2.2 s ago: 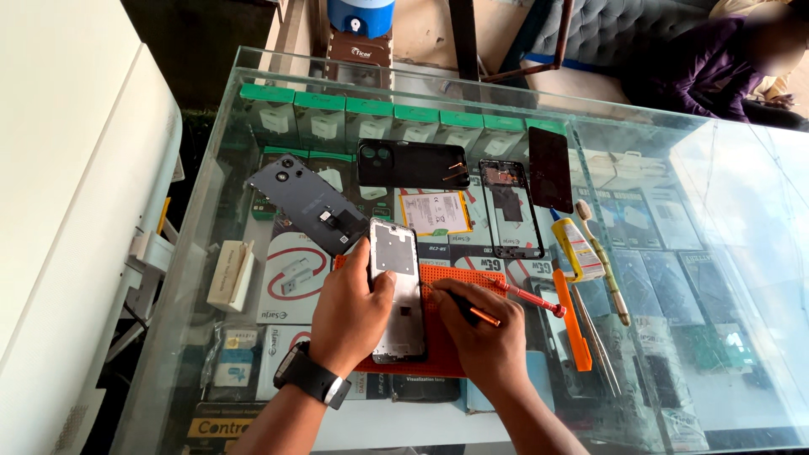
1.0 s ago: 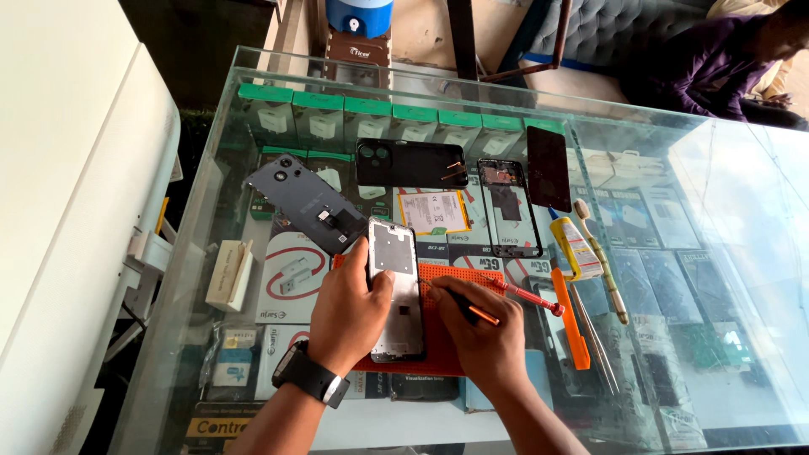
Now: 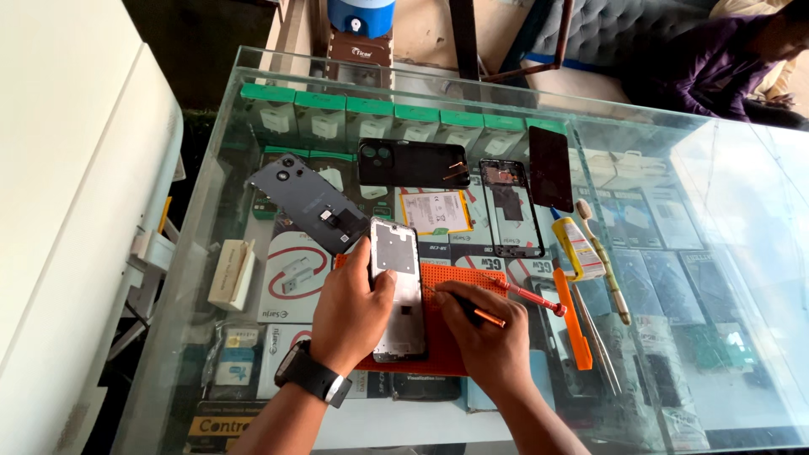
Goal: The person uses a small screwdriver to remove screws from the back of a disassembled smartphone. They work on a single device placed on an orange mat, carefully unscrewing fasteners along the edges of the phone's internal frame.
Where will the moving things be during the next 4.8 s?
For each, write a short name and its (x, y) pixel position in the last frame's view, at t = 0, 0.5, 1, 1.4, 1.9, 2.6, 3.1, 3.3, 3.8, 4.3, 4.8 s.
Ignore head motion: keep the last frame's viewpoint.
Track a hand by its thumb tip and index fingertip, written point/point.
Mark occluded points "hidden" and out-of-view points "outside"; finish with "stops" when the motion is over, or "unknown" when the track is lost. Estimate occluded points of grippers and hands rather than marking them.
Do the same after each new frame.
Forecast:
silver smartphone internal frame: (398, 291) (398, 290) (396, 305) (392, 314) stops
left hand: (389, 270)/(381, 256) (387, 269)/(379, 255) (385, 284)/(373, 278) (380, 294)/(358, 234) (386, 298)/(360, 227) (383, 301)/(360, 230) (384, 301)/(360, 230) (383, 299)/(358, 226) (390, 300)/(361, 230) stops
right hand: (443, 300)/(443, 289) (447, 296)/(448, 286) (459, 296)/(451, 288) (448, 309)/(459, 310) (445, 315)/(455, 316) (443, 310)/(453, 311) (440, 307)/(450, 308) (442, 313)/(452, 314) (444, 318)/(455, 321) (441, 309)/(454, 313) (442, 310)/(452, 312)

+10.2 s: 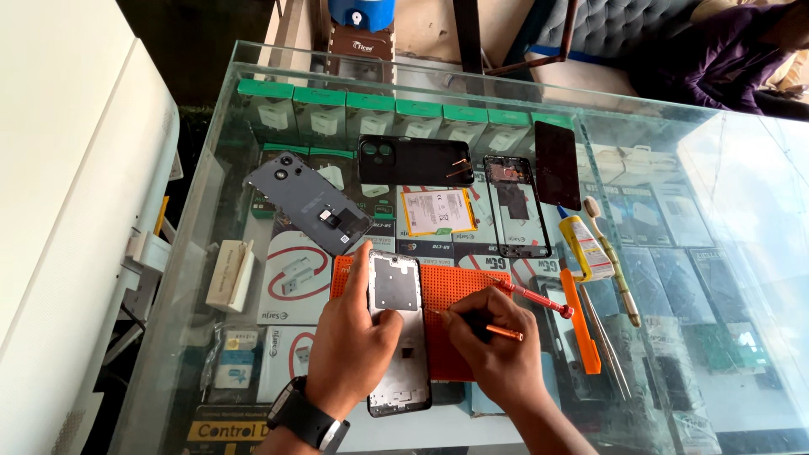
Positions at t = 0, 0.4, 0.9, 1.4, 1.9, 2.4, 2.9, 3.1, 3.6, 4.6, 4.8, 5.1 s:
small black and orange screwdriver: (483, 325) (479, 322) (478, 321) (478, 317) (479, 315) (478, 314) (482, 317) (482, 317) (482, 315) (483, 312) (480, 310) (477, 308)
right hand: (449, 316)/(455, 318) (448, 312)/(456, 312) (446, 310)/(454, 310) (446, 308)/(456, 308) (446, 304)/(454, 306) (447, 305)/(455, 305) (449, 310)/(455, 310) (447, 308)/(455, 308) (449, 307)/(455, 307) (450, 303)/(454, 302) (448, 303)/(455, 304) (445, 300)/(450, 297)

